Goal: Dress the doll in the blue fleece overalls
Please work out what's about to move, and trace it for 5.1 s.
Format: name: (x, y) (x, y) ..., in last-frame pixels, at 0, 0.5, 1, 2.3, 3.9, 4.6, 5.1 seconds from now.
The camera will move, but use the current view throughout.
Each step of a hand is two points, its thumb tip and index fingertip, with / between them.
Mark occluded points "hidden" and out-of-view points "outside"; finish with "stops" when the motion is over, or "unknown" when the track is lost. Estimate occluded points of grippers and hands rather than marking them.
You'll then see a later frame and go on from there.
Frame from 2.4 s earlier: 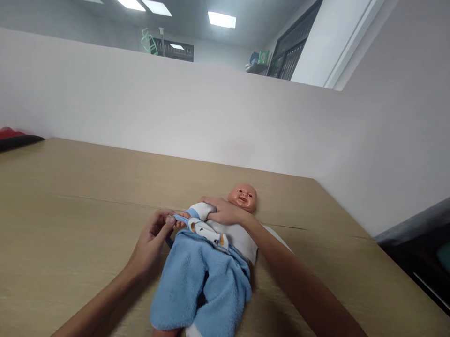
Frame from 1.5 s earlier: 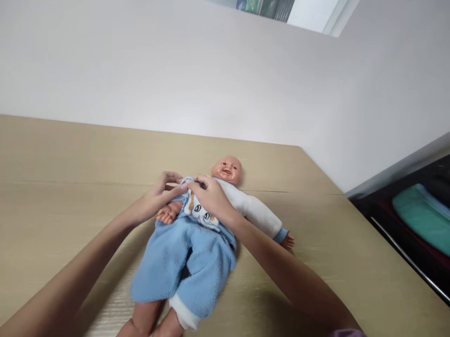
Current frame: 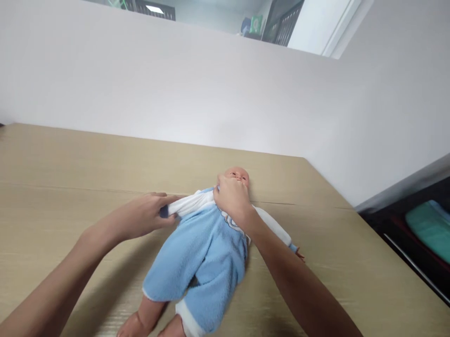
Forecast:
baby doll in white shirt: (226, 206) (224, 209) (225, 213) (224, 217) (228, 212) (224, 215) (217, 211)
blue fleece overalls: (204, 245) (202, 248) (207, 258) (204, 267) (215, 267) (220, 271) (219, 261)
left hand: (179, 214)/(187, 204) (192, 213)/(182, 206) (178, 204)/(167, 208) (185, 212)/(177, 202) (261, 240)/(259, 239) (258, 227)/(253, 227) (246, 212)/(247, 211)
right hand: (218, 187)/(219, 187) (197, 192)/(199, 192) (219, 187)/(220, 189) (263, 263)/(263, 265) (266, 247)/(262, 252) (270, 230)/(266, 232) (259, 213)/(258, 215)

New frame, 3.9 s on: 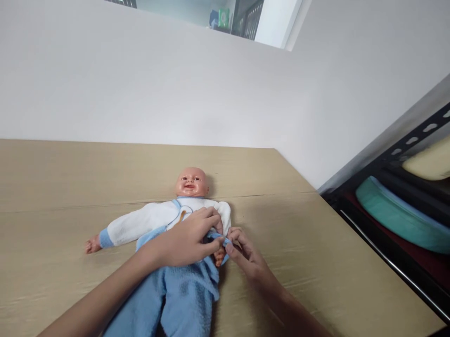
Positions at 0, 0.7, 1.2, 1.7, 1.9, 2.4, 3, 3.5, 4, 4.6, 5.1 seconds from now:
baby doll in white shirt: (188, 215) (188, 218) (180, 215) (186, 217) (187, 217) (194, 218) (194, 215) (190, 215) (180, 221) (170, 213) (166, 214)
blue fleece overalls: (172, 279) (183, 280) (181, 270) (178, 270) (176, 271) (178, 269) (178, 268) (178, 268) (178, 268) (139, 294) (124, 291)
left hand: (223, 239)/(221, 239) (223, 225)/(219, 226) (211, 212)/(212, 210) (206, 207)/(206, 204) (201, 205)/(205, 204) (211, 208)/(207, 205) (162, 237)/(164, 232) (171, 233)/(172, 212) (206, 207)/(205, 183) (174, 177)/(182, 175) (170, 176)/(178, 176)
right hand: (228, 245)/(227, 251) (235, 226)/(234, 228) (223, 210)/(225, 212) (213, 218)/(217, 209) (231, 246)/(224, 216) (244, 229)/(231, 206) (242, 227)/(235, 209) (244, 206)/(233, 205) (235, 179)/(217, 186) (176, 248)/(191, 225) (171, 251)/(177, 248)

